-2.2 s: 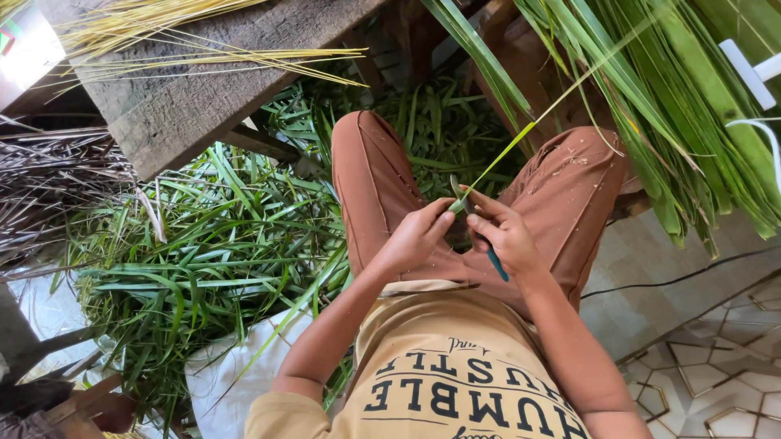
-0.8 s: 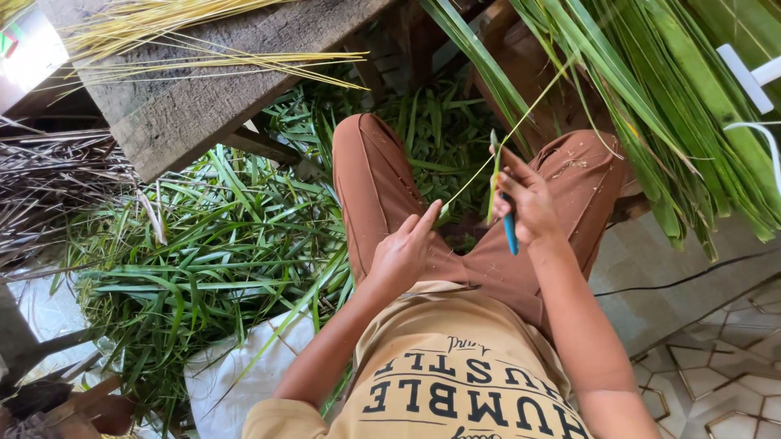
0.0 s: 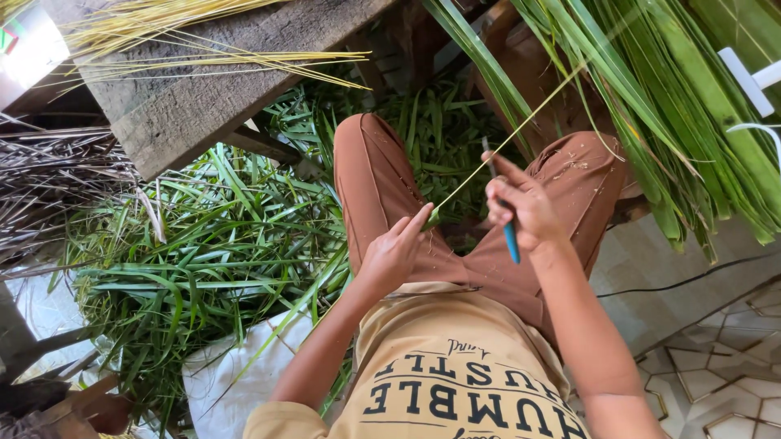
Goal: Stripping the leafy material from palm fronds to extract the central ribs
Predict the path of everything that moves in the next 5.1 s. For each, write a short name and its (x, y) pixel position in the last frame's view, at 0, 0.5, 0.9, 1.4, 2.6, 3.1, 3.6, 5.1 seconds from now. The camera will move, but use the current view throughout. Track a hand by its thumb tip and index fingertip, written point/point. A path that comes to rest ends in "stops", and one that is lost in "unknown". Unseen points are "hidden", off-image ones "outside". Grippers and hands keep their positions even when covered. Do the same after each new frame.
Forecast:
small knife with blue handle: (502, 201) (478, 228) (520, 205) (513, 219) (488, 216) (516, 185) (491, 218) (496, 227)
palm leaflet with thin yellow rib: (486, 162) (493, 156) (487, 155) (488, 163) (504, 163) (481, 145) (493, 156) (490, 160)
left hand: (421, 239)/(432, 206) (427, 226)/(447, 216) (424, 230)/(438, 210) (434, 226)/(438, 220) (453, 220)/(455, 200) (427, 226)/(435, 207) (434, 222)/(448, 214) (441, 222)/(443, 217)
right hand: (495, 183)/(489, 150) (471, 218)/(464, 184) (512, 178)/(508, 141) (503, 191)/(497, 154) (483, 205)/(477, 194) (508, 173)/(515, 135) (485, 201)/(478, 172) (489, 201)/(488, 162)

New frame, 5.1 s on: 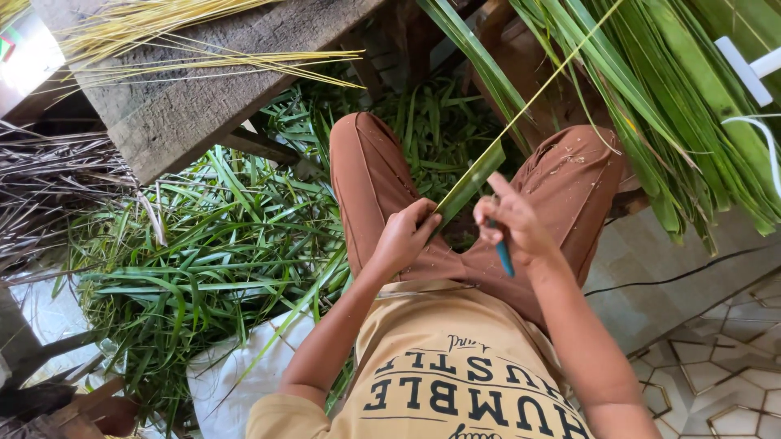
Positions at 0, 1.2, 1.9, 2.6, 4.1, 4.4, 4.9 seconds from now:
small knife with blue handle: (493, 226) (480, 225) (469, 222) (493, 216) (472, 236) stops
palm leaflet with thin yellow rib: (486, 159) (491, 153) (474, 150) (479, 160) (490, 163) (498, 169) (489, 164)
left hand: (438, 221)/(439, 216) (444, 225)/(456, 207) (421, 228)/(429, 201) (431, 221)/(444, 223) (451, 216)/(451, 210) (451, 213)/(457, 220) (445, 209)/(453, 228)
right hand: (486, 200)/(485, 161) (476, 209)/(474, 180) (461, 204)/(460, 167) (485, 196)/(477, 164) (463, 222)/(455, 200) (461, 223)/(459, 212) (469, 225)/(463, 198)

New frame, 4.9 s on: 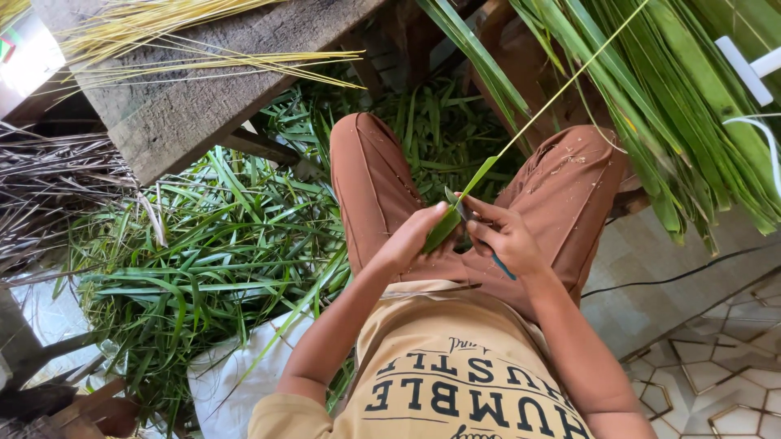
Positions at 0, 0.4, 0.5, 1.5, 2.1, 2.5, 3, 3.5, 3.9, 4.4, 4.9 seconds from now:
small knife with blue handle: (477, 233) (501, 204) (506, 197) (476, 236) (488, 238) (537, 184) (486, 221) (521, 211) (499, 209) (501, 191) (498, 191)
palm leaflet with thin yellow rib: (491, 163) (491, 160) (489, 161) (482, 165) (485, 164) (435, 146) (426, 190) (447, 189) (485, 187) (462, 200) (454, 198)
left hand: (446, 208)/(454, 227) (446, 220)/(447, 224) (443, 221)/(443, 225) (435, 215)/(447, 218) (433, 216)/(445, 220) (439, 205)/(444, 198) (458, 194)/(455, 184) (453, 194)/(462, 175) (471, 207)/(477, 199) (448, 222)/(457, 212) (439, 222)/(449, 217)
right hand: (470, 225)/(464, 197) (490, 190)/(489, 160) (502, 179)/(502, 149) (467, 223)/(460, 189) (477, 217)/(468, 185) (537, 164)/(534, 125) (485, 207)/(484, 181) (519, 196)/(518, 163) (483, 206)/(486, 202) (496, 187)/(519, 134) (493, 177)/(493, 143)

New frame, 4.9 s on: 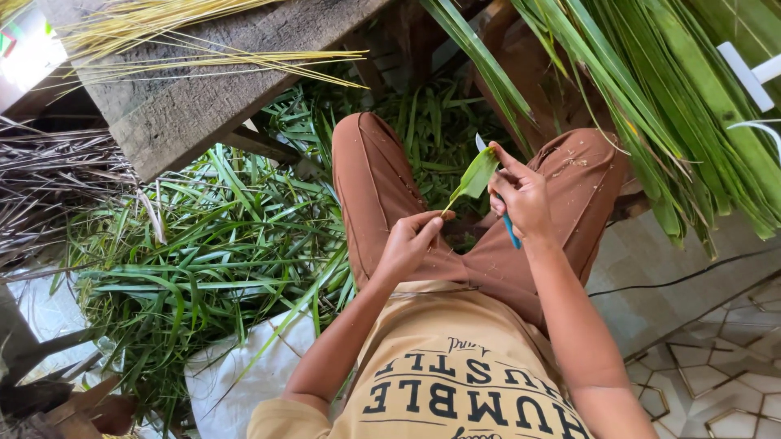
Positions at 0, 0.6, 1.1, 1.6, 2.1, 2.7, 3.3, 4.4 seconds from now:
small knife with blue handle: (498, 193) (496, 204) (471, 217) (481, 191) (494, 183) (477, 215) (469, 227) (468, 229)
palm leaflet with thin yellow rib: (454, 199) (427, 186) (454, 186) (441, 200) (450, 213) (457, 186) (454, 180) (452, 189)
left hand: (439, 223)/(449, 218) (419, 201)/(426, 196) (441, 207)/(448, 197) (428, 225)/(437, 215) (434, 231)/(440, 224) (445, 207)/(452, 204) (438, 208)/(445, 198) (437, 217)/(445, 213)
right hand: (493, 178)/(494, 144) (490, 179)/(481, 156) (461, 205)/(465, 174) (472, 176)/(475, 145) (485, 165)/(493, 135) (467, 199)/(465, 170) (460, 211)/(460, 174) (457, 214)/(452, 186)

